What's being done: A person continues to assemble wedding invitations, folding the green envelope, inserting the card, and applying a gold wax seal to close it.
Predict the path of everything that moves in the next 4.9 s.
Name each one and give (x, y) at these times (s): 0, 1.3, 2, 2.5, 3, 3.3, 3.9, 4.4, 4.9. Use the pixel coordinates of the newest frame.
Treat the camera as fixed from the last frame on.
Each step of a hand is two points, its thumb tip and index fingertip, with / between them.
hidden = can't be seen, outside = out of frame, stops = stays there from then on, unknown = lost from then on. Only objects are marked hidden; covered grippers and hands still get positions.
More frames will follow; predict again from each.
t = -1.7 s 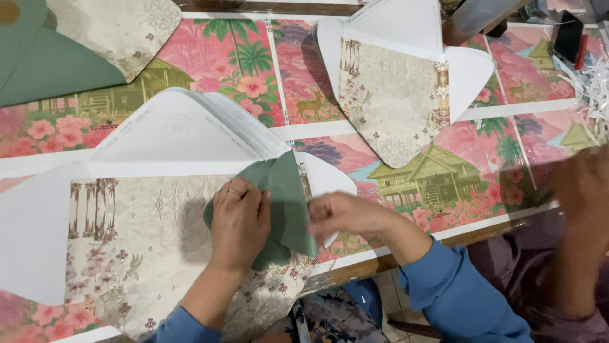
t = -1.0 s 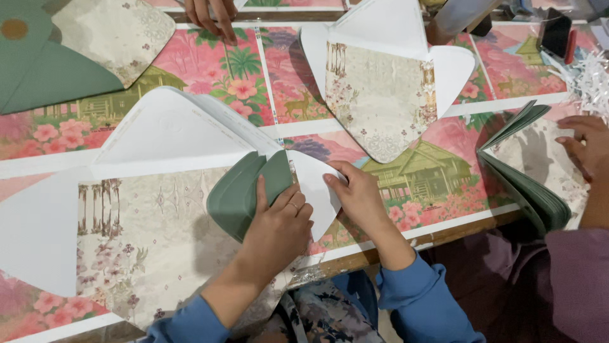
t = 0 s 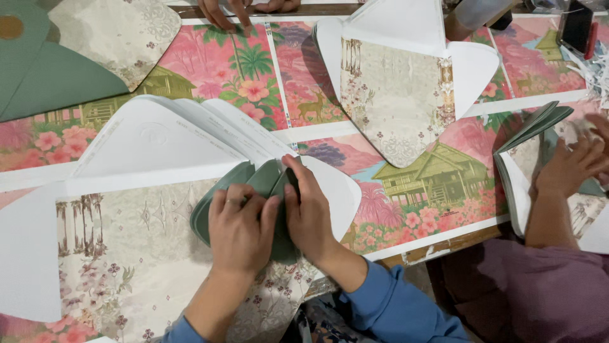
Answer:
stack of green floral-lined envelope blanks: (157, 238) (166, 228) (161, 231) (149, 228) (152, 232) (151, 233) (211, 226) hidden hidden
stack of green floral-lined envelope blanks: (397, 81) (397, 81) (397, 81) (397, 81) (397, 81) (397, 81) (397, 81) (387, 75) (412, 66)
left hand: (285, 209)/(272, 213) (297, 217)/(294, 201) (309, 232)/(317, 215) (280, 200)/(263, 212) (272, 195)/(264, 208) (275, 198)/(264, 215) (286, 239)/(286, 183) (298, 259)/(304, 224) (247, 245)/(254, 235)
right hand: (295, 189)/(289, 161) (351, 186)/(357, 175) (362, 155)/(341, 147) (296, 182)/(284, 157) (312, 201)/(310, 196) (315, 241)/(314, 240) (302, 254)/(318, 203) (461, 100)/(492, 94) (489, 99)/(495, 97)

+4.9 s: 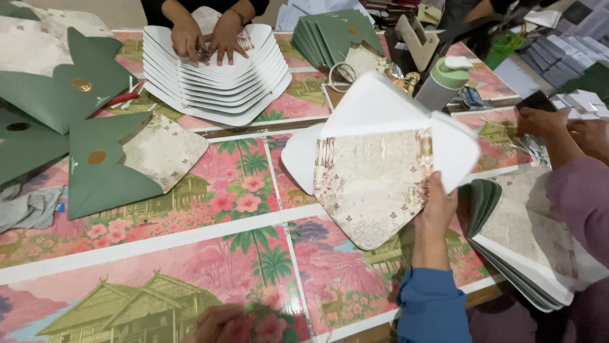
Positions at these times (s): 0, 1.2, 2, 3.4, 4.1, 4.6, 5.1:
stack of green floral-lined envelope blanks: (376, 162) (296, 269) (290, 274) (262, 276) (264, 275) (272, 271) (271, 278)
left hand: (240, 318)/(247, 308) (327, 325)/(316, 310) (319, 284)/(315, 256) (306, 299)/(312, 298) (304, 279)/(305, 266) (318, 273)/(326, 262) (331, 292)/(329, 292)
right hand: (436, 182)/(444, 179) (329, 233)/(347, 220) (380, 230)/(368, 221) (373, 254)/(380, 243) (327, 220)/(319, 225) (374, 252)/(380, 244) (368, 255)/(370, 243)

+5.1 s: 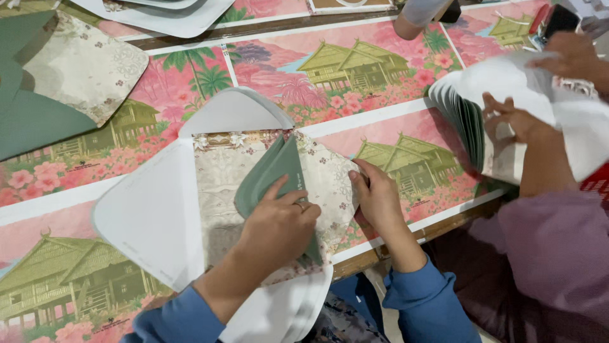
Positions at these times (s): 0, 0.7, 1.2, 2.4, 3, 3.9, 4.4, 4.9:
stack of green floral-lined envelope blanks: (247, 210) (211, 218) (211, 212) (214, 206) (217, 216) (376, 84) (347, 38) (347, 38)
left hand: (313, 222)/(310, 221) (263, 213)/(262, 183) (271, 214)/(276, 210) (300, 233)/(310, 203) (243, 231)/(244, 202) (161, 282)/(168, 252) (91, 323)/(92, 301) outside
right hand: (353, 180)/(356, 167) (283, 175)/(285, 149) (300, 127)/(290, 170) (368, 163)/(360, 160) (379, 186)/(354, 215) (427, 140)/(486, 101) (381, 156)/(376, 143) (359, 191)/(352, 182)

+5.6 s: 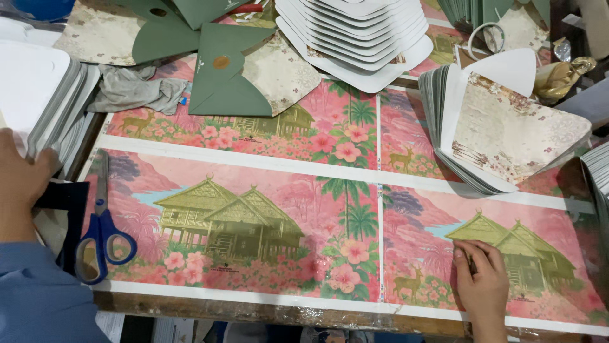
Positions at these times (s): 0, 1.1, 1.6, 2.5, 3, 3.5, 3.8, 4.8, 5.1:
thick stack of flat floral-lined envelope blanks: (30, 95) (34, 81) (138, 137) (335, 244) (382, 221) (401, 264) (398, 257) (380, 235) (381, 233)
left hand: (46, 151)/(25, 147) (62, 122)/(62, 110) unknown
right hand: (462, 256)/(459, 247) (461, 258)/(458, 250) (460, 256)/(457, 247) (420, 266)/(419, 241) (460, 287)/(493, 261) (466, 284)/(494, 252) (529, 289)/(557, 248) (445, 257)/(452, 226) (432, 258)/(441, 226)

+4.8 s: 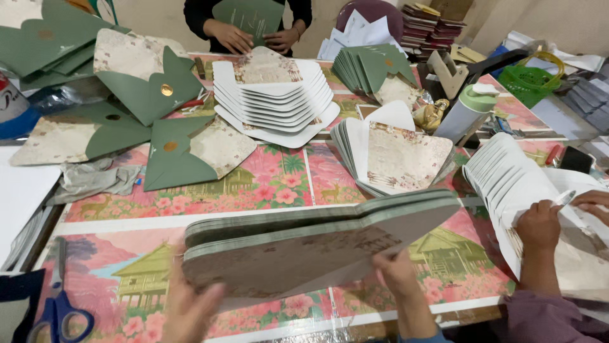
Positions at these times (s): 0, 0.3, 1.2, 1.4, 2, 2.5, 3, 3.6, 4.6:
thick stack of flat floral-lined envelope blanks: (314, 248) (318, 248) (324, 226) (321, 236) (317, 231) (314, 223) (311, 227) (309, 205) (258, 258)
left hand: (222, 281)/(194, 242) (232, 279)/(216, 252) (242, 258)/(230, 238) (241, 261)/(235, 244) (240, 257)/(234, 241) (240, 252)/(234, 243) (237, 243)/(229, 228) (240, 213)/(222, 190) (326, 275)/(333, 264)
right hand: (372, 255)/(374, 230) (365, 260)/(370, 234) (348, 265)/(353, 244) (357, 275)/(354, 259) (413, 223)/(414, 193) (434, 204)/(440, 189) (426, 188)/(429, 182) (415, 191)/(428, 177) (346, 241)/(355, 238)

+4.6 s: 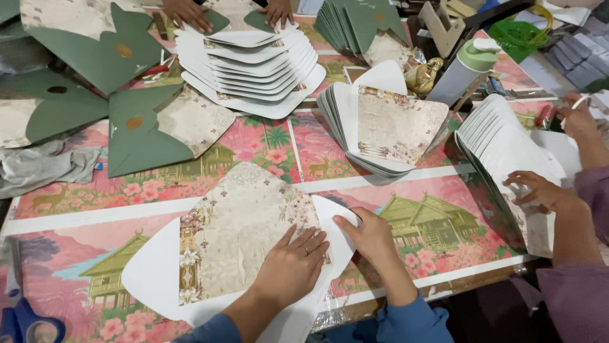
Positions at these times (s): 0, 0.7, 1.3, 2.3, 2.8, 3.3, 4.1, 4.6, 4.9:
thick stack of flat floral-lined envelope blanks: (247, 252) (249, 261) (242, 254) (241, 257) (241, 258) (239, 258) (228, 260) (223, 255) (225, 255)
left hand: (322, 266)/(329, 253) (322, 264)/(326, 250) (297, 251)/(298, 250) (285, 239)/(276, 244) (284, 237)/(277, 242) (283, 236)/(276, 241) (312, 268)/(320, 254) (307, 264)/(317, 253) (302, 261)/(300, 262)
right hand: (340, 226)/(350, 222) (355, 212)/(354, 208) (301, 215)/(302, 195) (301, 214)/(303, 214) (317, 245)/(315, 241) (321, 278)/(322, 278) (337, 234)/(345, 217) (336, 195)/(324, 185) (301, 213)/(301, 194)

